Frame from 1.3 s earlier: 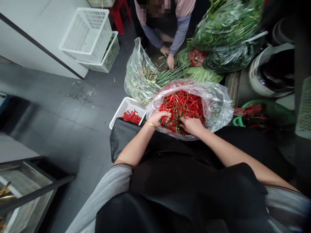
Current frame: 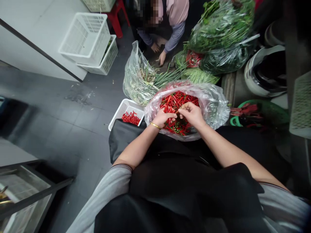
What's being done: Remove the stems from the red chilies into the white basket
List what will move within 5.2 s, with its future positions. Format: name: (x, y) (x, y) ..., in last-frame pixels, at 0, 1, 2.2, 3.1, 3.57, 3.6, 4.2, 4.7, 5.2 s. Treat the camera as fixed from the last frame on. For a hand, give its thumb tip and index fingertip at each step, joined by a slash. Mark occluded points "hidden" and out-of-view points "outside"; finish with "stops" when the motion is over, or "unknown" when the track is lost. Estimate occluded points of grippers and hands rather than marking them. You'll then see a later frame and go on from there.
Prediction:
left hand: (181, 113)/(176, 112) (181, 113)/(178, 114) (177, 116)/(171, 115) (134, 102)/(129, 98) (181, 116)/(178, 119) (182, 116)/(179, 119) (173, 121)/(172, 121) (174, 117)/(169, 125) (178, 116)/(172, 121)
right hand: (178, 109)/(182, 109) (182, 114)/(183, 112) (183, 120)/(185, 121) (180, 115)/(183, 115) (180, 112)/(183, 116) (181, 111)/(184, 115) (175, 117)/(177, 120) (179, 119)/(181, 118) (174, 124)/(177, 125)

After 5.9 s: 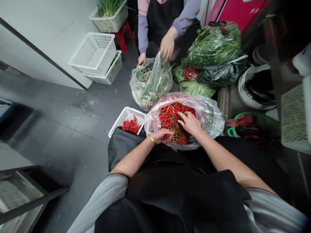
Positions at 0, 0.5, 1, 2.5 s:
left hand: (177, 133)/(170, 139) (180, 127)/(178, 123) (177, 125)/(170, 123) (169, 120)/(165, 122)
right hand: (179, 121)/(179, 118) (181, 123)/(181, 125) (173, 119)/(176, 121) (166, 128)/(167, 132)

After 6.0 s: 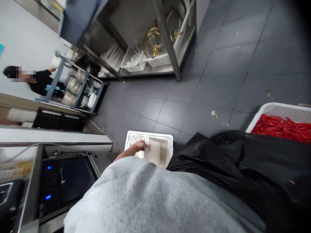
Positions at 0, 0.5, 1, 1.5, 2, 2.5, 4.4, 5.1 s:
empty white plastic basket: (155, 151) (215, 190) hidden hidden hidden hidden hidden hidden

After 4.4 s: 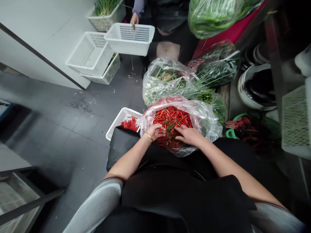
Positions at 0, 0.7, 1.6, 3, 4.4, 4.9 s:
left hand: (164, 124)/(162, 127) (170, 128)/(165, 130) (161, 126)/(162, 129) (169, 124)/(169, 122) (167, 130)/(166, 131) unknown
right hand: (174, 135)/(172, 130) (174, 123)/(174, 127) (165, 122)/(168, 125) (176, 121)/(176, 120) (174, 126)/(175, 127) (166, 120)/(171, 122)

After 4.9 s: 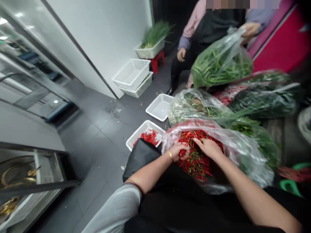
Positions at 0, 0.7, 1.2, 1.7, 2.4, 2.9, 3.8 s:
handful of red chilies: (182, 152) (178, 147) (181, 153) (185, 157) (181, 150) (178, 149) (174, 145)
right hand: (191, 142)/(197, 146) (202, 149)/(206, 151) (203, 167)/(205, 168) (192, 141)/(191, 137) (194, 145)/(194, 143) (195, 146)/(197, 146) (202, 148)/(202, 147)

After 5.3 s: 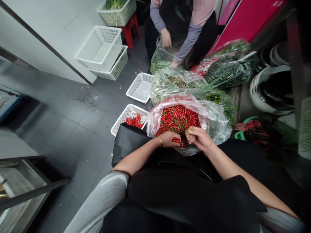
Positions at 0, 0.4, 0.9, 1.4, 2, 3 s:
clear plastic bag of red chilies: (186, 123) (186, 123) (186, 123) (186, 123) (186, 123) (178, 111)
handful of red chilies: (176, 140) (166, 134) (170, 133) (168, 132) (161, 128) (142, 109)
left hand: (180, 145)/(178, 142) (173, 126)/(169, 130) (180, 139)/(176, 139) (173, 127)/(172, 128) (165, 121)/(164, 122) (144, 110)/(144, 111)
right hand: (184, 132)/(183, 134) (173, 130)/(170, 128) (175, 131)/(178, 139) (181, 113)/(183, 106) (176, 133)/(170, 129) (218, 106)/(211, 104)

